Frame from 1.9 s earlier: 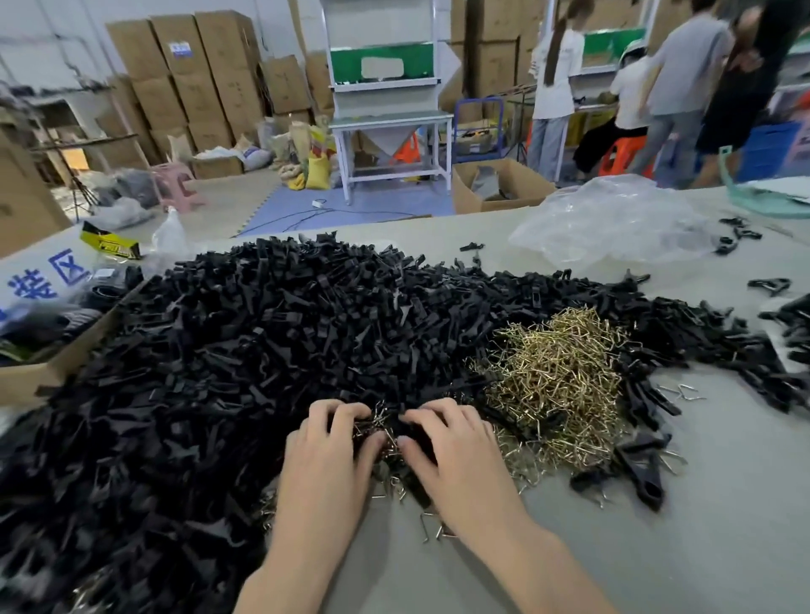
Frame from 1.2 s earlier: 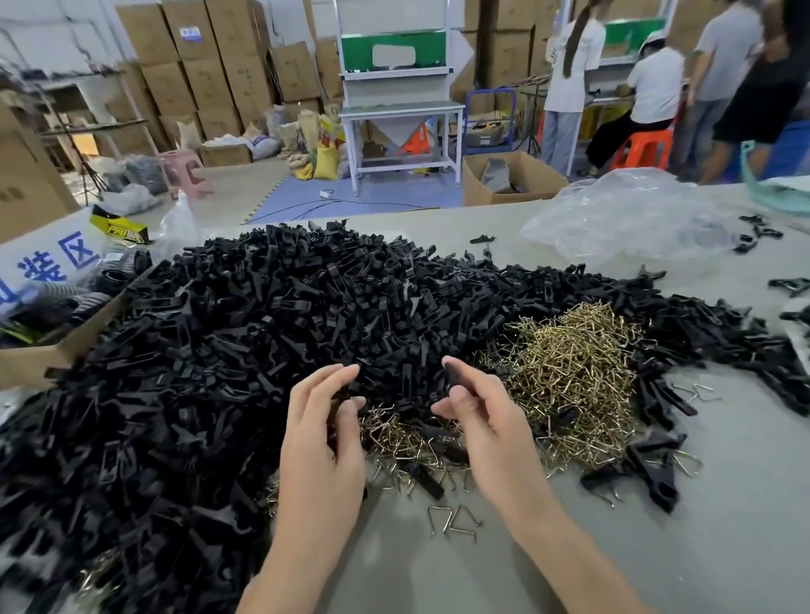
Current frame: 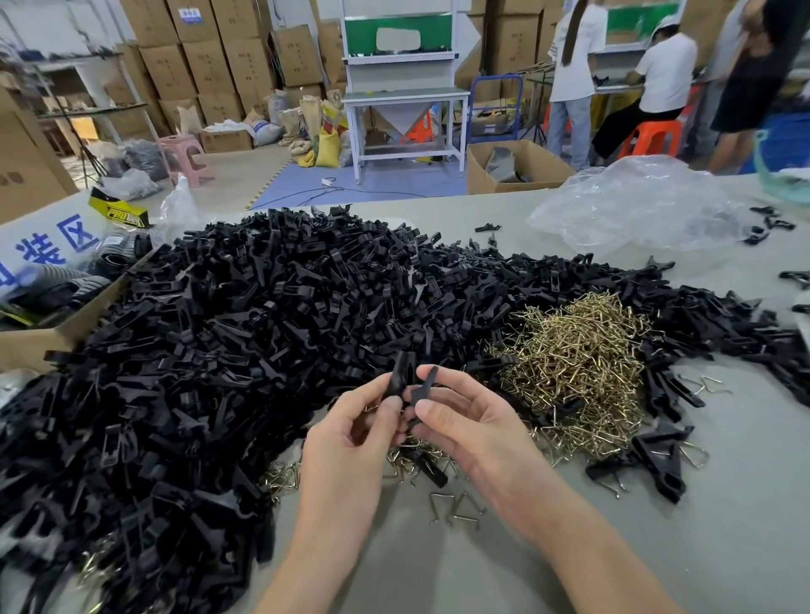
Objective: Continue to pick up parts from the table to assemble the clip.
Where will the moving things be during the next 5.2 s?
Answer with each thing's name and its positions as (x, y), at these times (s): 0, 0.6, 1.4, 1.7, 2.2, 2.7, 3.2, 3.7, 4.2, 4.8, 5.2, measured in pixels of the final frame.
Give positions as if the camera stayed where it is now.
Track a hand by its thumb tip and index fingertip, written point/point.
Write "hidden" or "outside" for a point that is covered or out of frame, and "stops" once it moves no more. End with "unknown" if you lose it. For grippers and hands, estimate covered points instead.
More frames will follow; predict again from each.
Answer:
black plastic clip: (423, 390) (417, 392) (434, 384) (464, 357) (448, 361) (424, 389) (416, 397) (410, 406) (408, 409) (407, 415) (402, 414)
black plastic clip half: (397, 379) (404, 387) (429, 372) hidden hidden hidden hidden hidden hidden hidden hidden
brass wire spring: hidden hidden hidden (385, 412) (372, 389) (374, 399) (386, 410) (391, 413) hidden hidden hidden
left hand: (396, 402)/(402, 379) (401, 411)/(403, 385) (415, 418)/(405, 363) (391, 432)/(391, 409) (364, 395)/(372, 367) (360, 390)/(375, 375) (377, 408)/(394, 396) (387, 411)/(387, 379) (394, 411)/(398, 385) (391, 400)/(427, 381) (372, 401)/(403, 386)
right hand: (419, 409)/(411, 372) (415, 407)/(410, 370) (424, 388)/(412, 369) (458, 380)/(451, 347) (442, 385)/(440, 348) (418, 413)/(418, 368) (428, 407)/(417, 376) (425, 413)/(407, 386) (420, 415)/(406, 387) (418, 417)/(408, 399) (417, 419)/(408, 405)

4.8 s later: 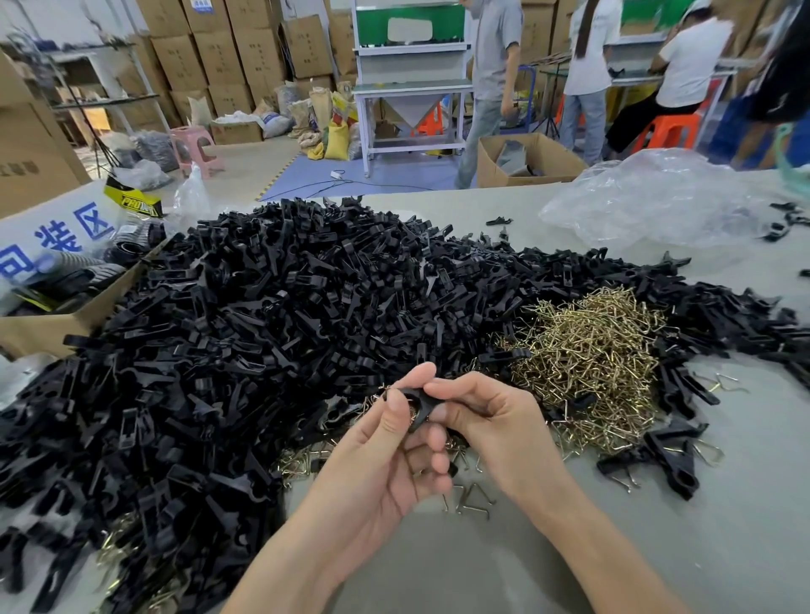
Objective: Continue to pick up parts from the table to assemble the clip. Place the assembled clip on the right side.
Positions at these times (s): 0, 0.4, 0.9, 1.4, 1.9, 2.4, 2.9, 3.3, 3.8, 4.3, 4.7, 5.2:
black plastic clip: (420, 405) (416, 404) (419, 411) (419, 407) (440, 407) (805, 320) hidden hidden hidden hidden hidden hidden
black plastic clip: hidden hidden hidden hidden hidden hidden hidden hidden (435, 386) (466, 392) (469, 384) (458, 357)
black plastic clip half: hidden hidden hidden hidden hidden hidden hidden hidden hidden (368, 388) (346, 383) (348, 362)
left hand: (405, 389)/(441, 371) (387, 389)/(417, 376) (395, 399)/(419, 394) (390, 392)/(414, 388) (431, 403)/(439, 390) outside (661, 409)/(626, 368) (426, 429)/(369, 388) (399, 397)/(381, 378) (390, 387)/(387, 378) (362, 372)/(365, 387) (354, 368)/(370, 349)
right hand: (431, 408)/(421, 389) (430, 409)/(421, 395) (432, 418)/(439, 401) (433, 417)/(438, 400) (452, 401)/(450, 358) outside (755, 402)/(788, 355) (447, 424)/(431, 376) (427, 390)/(423, 370) (443, 383)/(449, 382) (450, 385)/(472, 392) (434, 370)/(450, 328)

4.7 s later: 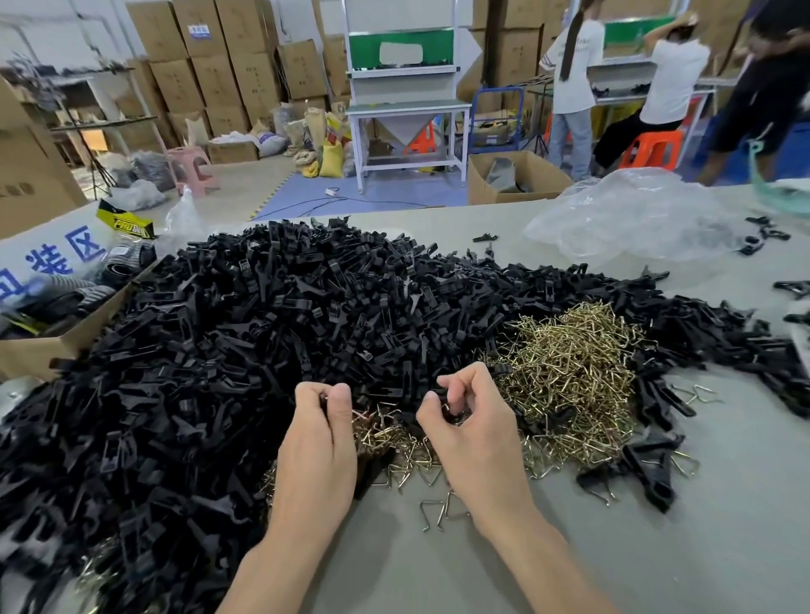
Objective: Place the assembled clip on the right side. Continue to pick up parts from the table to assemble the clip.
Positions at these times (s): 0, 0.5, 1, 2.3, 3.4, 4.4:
black plastic clip: (445, 400) (435, 374) (429, 375) (410, 386) (422, 371) (429, 361)
black plastic clip half: (325, 401) (328, 381) (370, 381) (392, 383) (419, 365) hidden
left hand: (340, 390)/(346, 404) (333, 387)/(350, 367) (378, 397)/(375, 373) (388, 410)/(383, 390) (405, 422)/(388, 362) (362, 401)/(377, 392)
right hand: (427, 401)/(449, 408) (413, 387)/(427, 346) (412, 394)/(420, 354) (395, 403)/(403, 363) (412, 398)/(396, 383) (422, 385)/(407, 370)

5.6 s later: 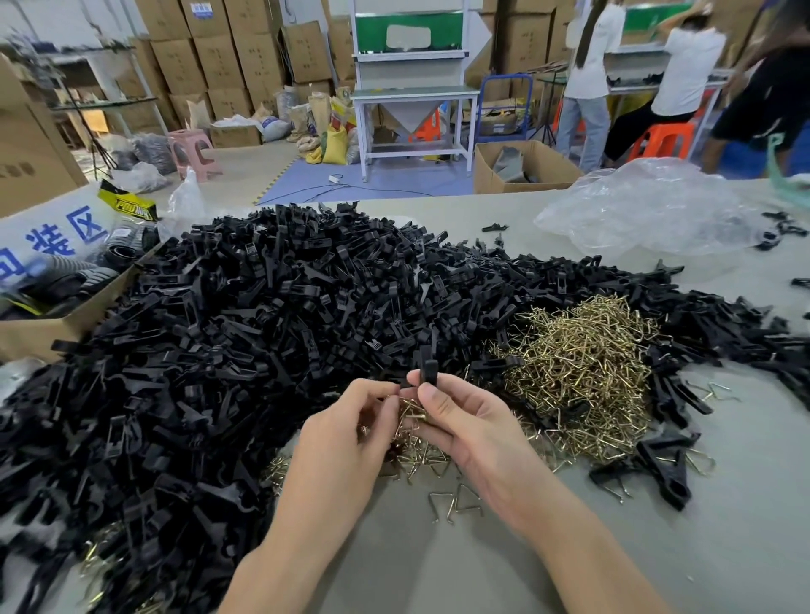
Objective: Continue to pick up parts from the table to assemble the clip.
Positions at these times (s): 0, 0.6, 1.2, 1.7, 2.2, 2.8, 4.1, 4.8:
black plastic clip: (429, 367) (418, 384) (414, 391) (411, 415) (412, 420) (409, 418) (410, 400) outside
brass wire spring: (402, 400) (374, 368) (400, 390) hidden hidden hidden hidden hidden
left hand: (396, 401)/(405, 393) (378, 375)/(385, 387) (393, 392)/(403, 408) (406, 414)/(420, 394) (415, 413)/(428, 405) (400, 402)/(434, 390) (381, 364)/(418, 385) outside
right hand: (423, 386)/(403, 373) (405, 404)/(399, 366) (419, 408)/(407, 365) (420, 421)/(400, 387) (423, 425)/(410, 405) (416, 422)/(398, 384) (424, 407)/(415, 382) outside

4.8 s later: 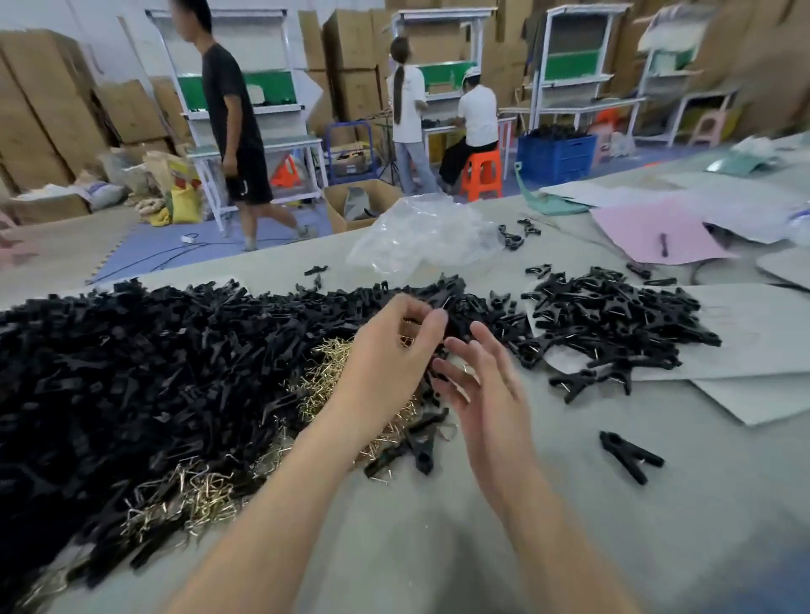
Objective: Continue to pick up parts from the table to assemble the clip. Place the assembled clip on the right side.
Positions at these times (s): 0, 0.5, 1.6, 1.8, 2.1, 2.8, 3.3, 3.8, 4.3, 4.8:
black plastic clip: hidden hidden (129, 456) (134, 451) (162, 449) (263, 421) (284, 408) (296, 397) (243, 420) (207, 440)
black plastic clip half: hidden hidden hidden hidden hidden hidden hidden (193, 432) (176, 452) (186, 449)
left hand: (446, 314)/(443, 322) (349, 419)/(341, 391) (109, 471)/(117, 454) (118, 466)/(123, 449) (147, 468)/(155, 441) (162, 457)/(163, 439) (294, 303)/(295, 288) (204, 437)/(201, 415) (169, 460)/(176, 429) (172, 456)/(182, 437)
right hand: (468, 340)/(466, 322) (412, 396)/(399, 376) (215, 453)/(217, 444) (186, 452)/(188, 419) (174, 446)/(165, 435) (276, 387)/(258, 403) (262, 410)/(259, 395) (277, 397)/(291, 369) (236, 429)/(228, 400) (211, 456)/(197, 414)

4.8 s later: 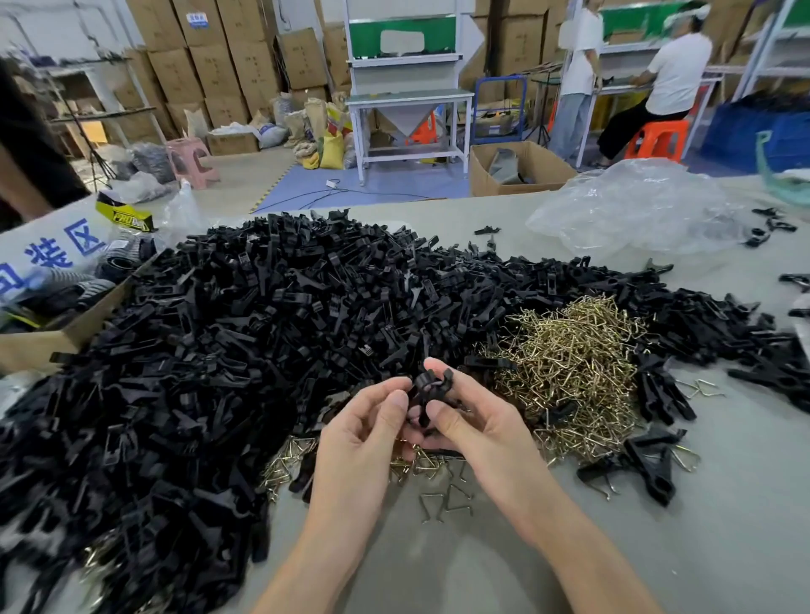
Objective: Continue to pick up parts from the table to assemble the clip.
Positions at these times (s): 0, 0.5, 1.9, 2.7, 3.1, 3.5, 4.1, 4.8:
black plastic clip: (433, 390) (427, 391) (436, 413) (458, 391) (450, 394) (435, 396) stops
brass wire spring: hidden hidden hidden (412, 417) (397, 404) (411, 403) (411, 406) (422, 413)
left hand: (402, 397)/(413, 381) (407, 402)/(424, 392) (404, 406)/(412, 420) (402, 417)/(407, 421) (397, 411)/(403, 407) (415, 412)/(418, 414) (416, 410)/(417, 416) (428, 419)/(426, 417)
right hand: (429, 406)/(425, 361) (425, 408)/(419, 367) (444, 402)/(419, 398) (470, 369)/(451, 367) (460, 373)/(442, 368) (450, 395)/(442, 373) (448, 394)/(445, 376) (454, 390)/(444, 374)

